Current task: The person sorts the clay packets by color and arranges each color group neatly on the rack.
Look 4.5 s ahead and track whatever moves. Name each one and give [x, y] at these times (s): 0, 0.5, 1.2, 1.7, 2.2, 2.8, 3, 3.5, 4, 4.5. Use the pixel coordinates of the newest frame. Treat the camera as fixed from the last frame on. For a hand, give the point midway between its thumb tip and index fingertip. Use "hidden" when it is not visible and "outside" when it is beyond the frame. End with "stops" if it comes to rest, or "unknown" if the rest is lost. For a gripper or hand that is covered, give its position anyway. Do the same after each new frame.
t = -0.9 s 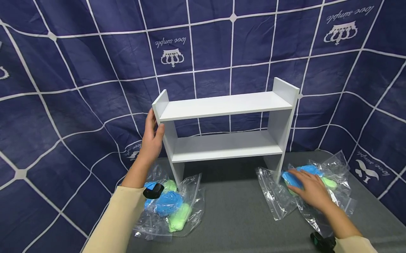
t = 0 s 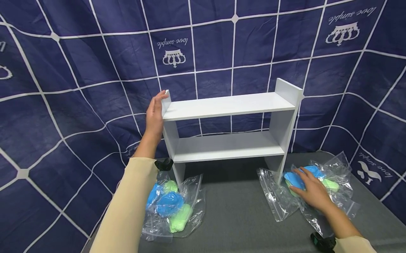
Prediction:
blue clay packet in clear bag: [294, 181] [295, 182] [299, 178] [308, 162] [330, 127] [321, 82] [309, 72] [279, 71] [266, 87] [260, 96]
right hand: [292, 181] [293, 182] [297, 179] [306, 160] [330, 124] [320, 74] [307, 65] [276, 66] [267, 81] [261, 90]

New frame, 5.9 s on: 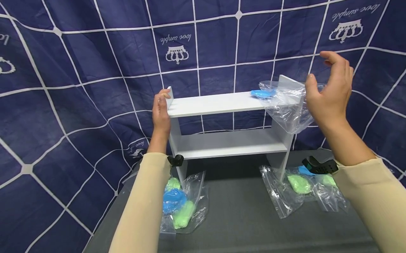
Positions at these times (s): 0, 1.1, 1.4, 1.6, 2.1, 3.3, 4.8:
right hand: [319, 62] [339, 119] [330, 134] [325, 140] [315, 151] [312, 169] [310, 168]

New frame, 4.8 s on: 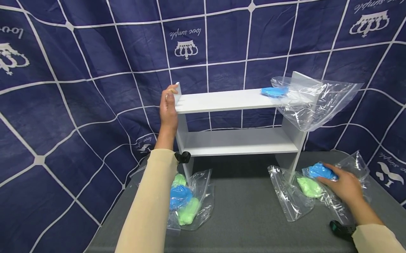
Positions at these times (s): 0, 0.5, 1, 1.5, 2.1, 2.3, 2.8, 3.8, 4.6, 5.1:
blue clay packet in clear bag: [321, 171] [320, 166] [316, 171] [302, 171] [278, 153] [274, 140] [260, 114] [247, 82] [244, 89] [241, 95]
right hand: [323, 171] [322, 166] [316, 172] [300, 173] [278, 154] [272, 142] [258, 114] [250, 79] [246, 84] [243, 92]

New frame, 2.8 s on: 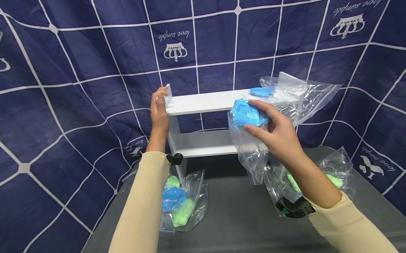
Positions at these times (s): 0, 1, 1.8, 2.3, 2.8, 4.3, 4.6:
blue clay packet in clear bag: [248, 114] [236, 83] [233, 89] [230, 95] [226, 97] stops
right hand: [246, 114] [238, 80] [235, 85] [232, 92] [230, 82] [324, 58] [314, 69]

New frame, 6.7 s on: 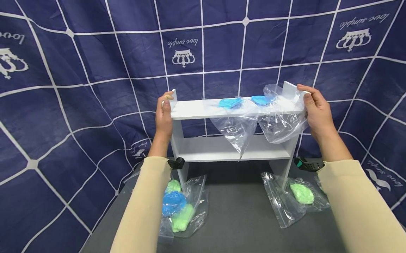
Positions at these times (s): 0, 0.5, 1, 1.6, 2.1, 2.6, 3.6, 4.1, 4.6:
left hand: [165, 100] [161, 102] [159, 119] [157, 154] [156, 177] [153, 187] [153, 190] [148, 187] [146, 188]

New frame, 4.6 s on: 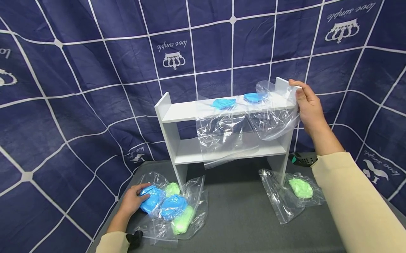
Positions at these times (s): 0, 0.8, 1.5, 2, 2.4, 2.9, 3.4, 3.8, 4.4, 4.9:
blue clay packet in clear bag: [152, 199] [149, 198] [143, 181] [142, 163] [137, 143] [132, 115] [135, 99] [140, 93] [164, 91] [171, 101]
left hand: [145, 193] [142, 190] [129, 175] [125, 158] [120, 138] [112, 112] [114, 96] [119, 89] [146, 84] [152, 89]

